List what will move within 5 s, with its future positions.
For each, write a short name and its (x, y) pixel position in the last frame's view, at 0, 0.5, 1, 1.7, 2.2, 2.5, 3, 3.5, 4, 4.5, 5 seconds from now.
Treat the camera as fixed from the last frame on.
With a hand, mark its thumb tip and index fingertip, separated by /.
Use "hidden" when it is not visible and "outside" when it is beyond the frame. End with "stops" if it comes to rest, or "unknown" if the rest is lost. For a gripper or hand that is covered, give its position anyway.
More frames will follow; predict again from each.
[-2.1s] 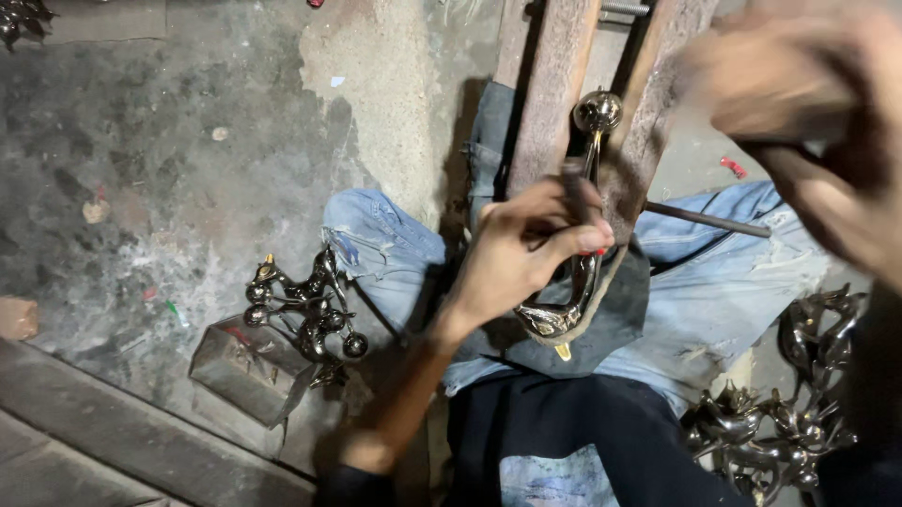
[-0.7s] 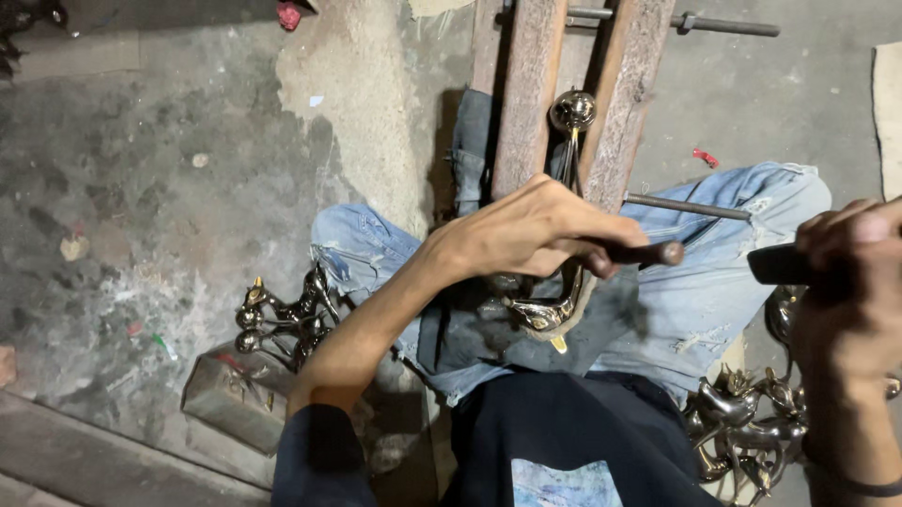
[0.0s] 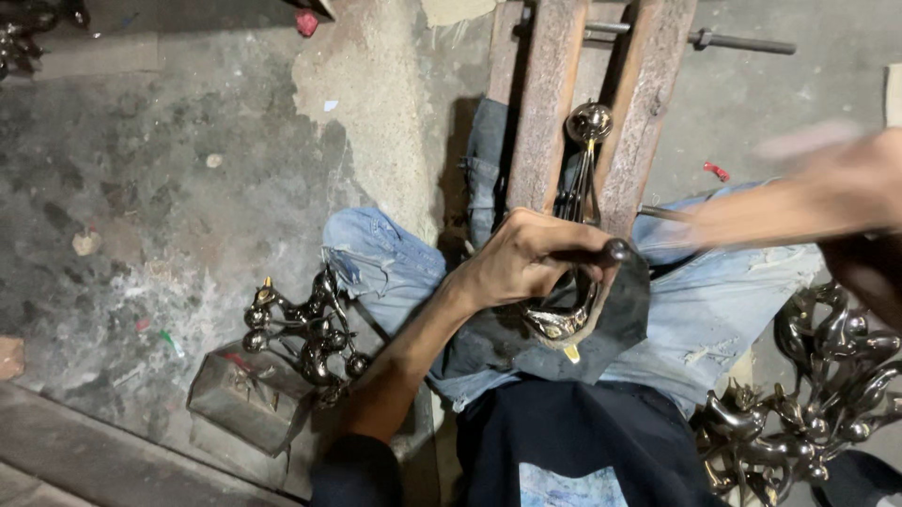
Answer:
metal chisel: (598, 256) (589, 234) (566, 229) (540, 236) (552, 220) (609, 236) (632, 238) (647, 268) (614, 291) (585, 274) (581, 252)
wooden mallet stick: (768, 214) (673, 157) (614, 110) (495, 90) (805, 86) (847, 137) (742, 198) (848, 217) (738, 291) (846, 197) (783, 118)
left hand: (574, 264)/(615, 249) (580, 245)/(596, 240) (580, 246)/(582, 241) (569, 261)/(566, 254) (581, 246)/(579, 241) (606, 252)/(624, 234) (604, 246)/(637, 228) (588, 258)/(655, 260) (584, 288)/(636, 275) (586, 278)/(614, 266) (580, 260)/(591, 260)
right hand: (789, 253)/(718, 220) (759, 173)/(679, 117) (702, 130)/(617, 55) (578, 112)/(512, 43) (707, 132)/(746, 80) (763, 188)/(778, 150) (775, 176)/(779, 169) (792, 248)/(797, 253) (798, 273)/(808, 269) (773, 216)/(727, 177) (740, 182)/(683, 144)

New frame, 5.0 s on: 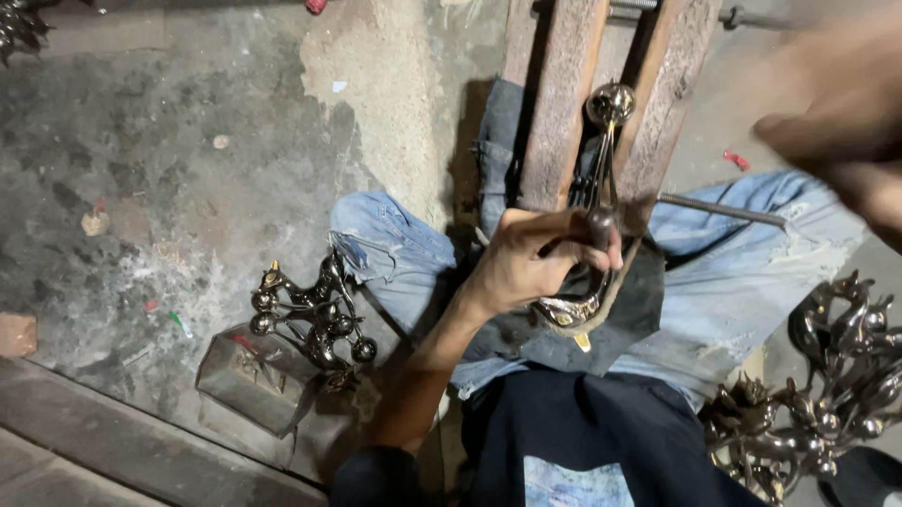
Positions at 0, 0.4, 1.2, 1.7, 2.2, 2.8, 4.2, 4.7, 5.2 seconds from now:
metal chisel: (600, 234) (580, 222) (547, 227) (543, 226) (622, 223) (649, 242) (593, 264) (588, 236) (568, 226)
wooden mallet stick: (825, 92) (722, 62) (555, 149) (523, 112) (781, 91) (830, 154) (722, 211) (696, 112) (636, 127)
left hand: (599, 242)/(611, 242) (588, 236)/(596, 235) (571, 247)/(569, 254) (571, 250)/(561, 239) (618, 239)/(644, 216) (623, 253)/(664, 226) (599, 266)/(606, 265) (580, 249)/(597, 249) (575, 242)/(581, 237)
right hand: (772, 162)/(713, 121) (775, 114)/(699, 72) (653, 110)/(561, 95) (614, 107)/(564, 85) (729, 153)/(741, 60) (788, 199)/(787, 132) (779, 198)/(711, 130) (767, 172)/(692, 130) (715, 123)/(634, 92)

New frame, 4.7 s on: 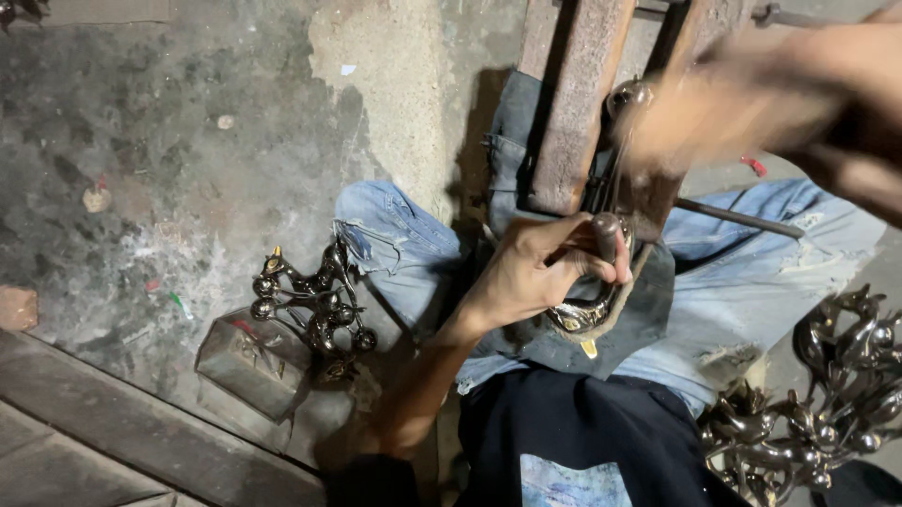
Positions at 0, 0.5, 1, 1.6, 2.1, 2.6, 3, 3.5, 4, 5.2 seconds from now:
metal chisel: (606, 241) (586, 230) (572, 227) (551, 228) (662, 250) (668, 260) (667, 284) (641, 303) (644, 256) (603, 247)
wooden mallet stick: (726, 115) (665, 130) (599, 115) (713, 20) (883, 165) (900, 198) (859, 279) (768, 307) outside (818, 108)
left hand: (596, 254)/(615, 255) (591, 246)/(599, 242) (598, 244)/(587, 232) (578, 246)/(573, 225) (631, 261)/(670, 242) (630, 263)/(669, 252) (630, 284)/(675, 279) (596, 281)/(658, 298) (632, 269)/(664, 260) (610, 269)/(617, 267)
right hand: (796, 182)/(720, 135) (748, 130)/(667, 93) (682, 109)/(576, 91) (721, 123)/(704, 26) (779, 216)/(809, 171) (802, 247)/(789, 184) (875, 216)/(868, 225) (850, 314)/(817, 227) (832, 255)/(819, 212) (774, 173)/(729, 104)

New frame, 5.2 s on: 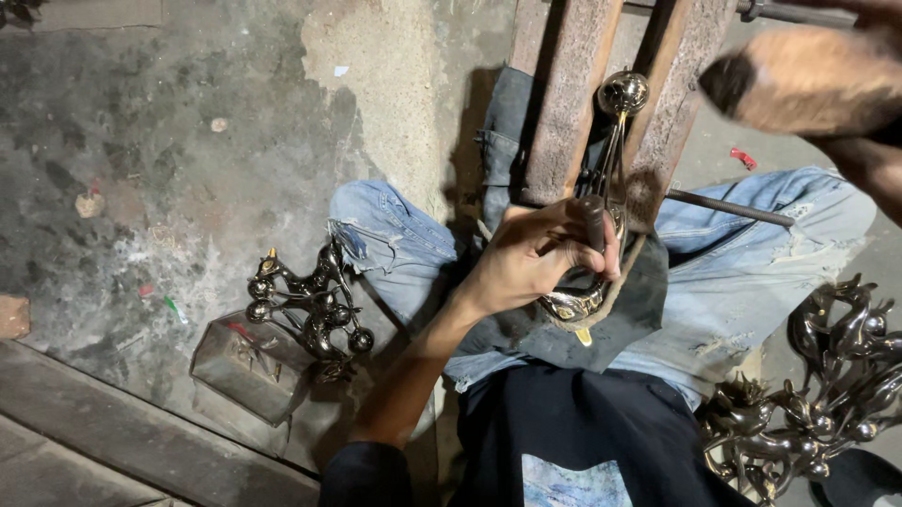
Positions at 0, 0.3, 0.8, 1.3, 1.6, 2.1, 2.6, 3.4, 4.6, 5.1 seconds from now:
metal chisel: (595, 230) (593, 234) (591, 226) (640, 245) (657, 247) (645, 260) (641, 251) (669, 255) (630, 242) (647, 137)
wooden mallet stick: (803, 85) (685, 164) (651, 156) (816, 107) (847, 153) (895, 222) (794, 207) (779, 194) (755, 238) (876, 234)
left hand: (602, 251)/(609, 249) (604, 254)/(609, 252) (609, 248)/(610, 236) (618, 262)/(654, 240) (627, 253)/(667, 241) (616, 269)/(654, 252) (609, 259)/(646, 240) (624, 258)/(664, 246) (638, 250)/(656, 237) (671, 170)/(659, 139)
right hand: (763, 153)/(716, 84) (767, 160)/(694, 98) (755, 155)/(670, 94) (761, 158)/(793, 67) (776, 196)/(798, 117) (795, 228)/(792, 151) (826, 233)/(794, 161) (800, 214)/(826, 148) (798, 261)/(769, 193) (845, 204)/(886, 186)

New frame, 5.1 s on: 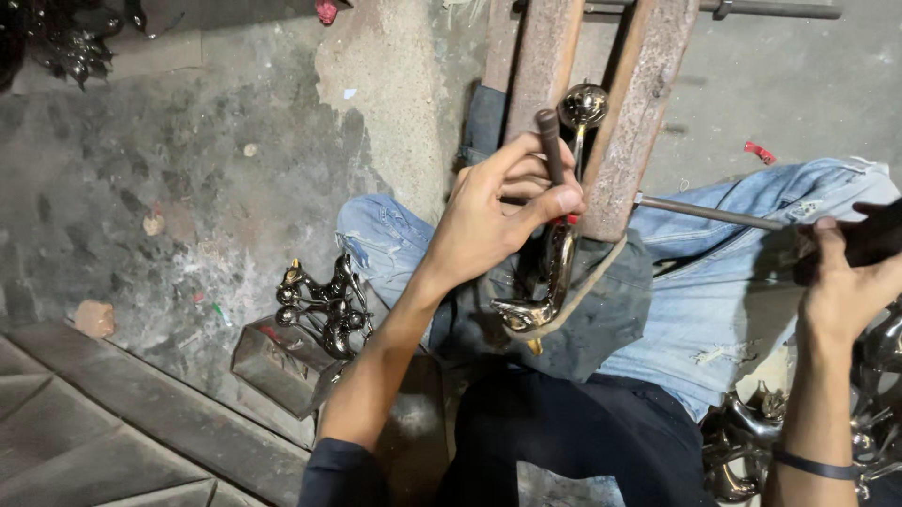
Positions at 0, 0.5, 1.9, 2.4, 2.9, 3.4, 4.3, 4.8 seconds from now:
metal chisel: (555, 162) (603, 152) (611, 155) (622, 160) (638, 168) (642, 175) (562, 155) (557, 160)
wooden mallet stick: (860, 239) (811, 88) (749, 59) (815, 76) (769, 130) (775, 127) (717, 70) (701, 94)
left hand: (576, 193)/(572, 163) (603, 191)/(599, 139) (607, 188)/(608, 149) (617, 195)/(628, 140) (624, 200)/(641, 158) (625, 207)/(644, 170) (578, 184)/(573, 171) (571, 186)/(567, 165)
right hand: (825, 208)/(869, 187) (757, 156)/(788, 129) (749, 129)/(748, 39) (754, 133)/(794, 57) (757, 210)/(771, 131) (755, 223)/(761, 140) (702, 137)/(730, 71) unknown

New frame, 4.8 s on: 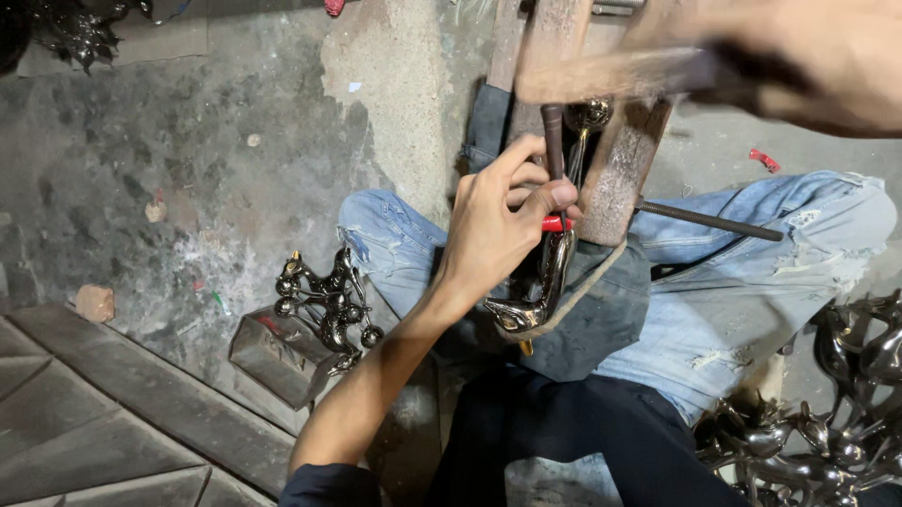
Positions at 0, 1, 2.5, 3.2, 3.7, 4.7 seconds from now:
metal chisel: (555, 158) (595, 197) (629, 176) (637, 187) (652, 210) (575, 167)
wooden mallet stick: (704, 95) (665, 147) (726, 147) (874, 146) (809, 178) (682, 108)
left hand: (569, 185)/(565, 164) (586, 221)/(584, 195) (598, 204)/(617, 168) (613, 214)/(641, 166) (625, 233)/(659, 197) (576, 200)/(584, 174)

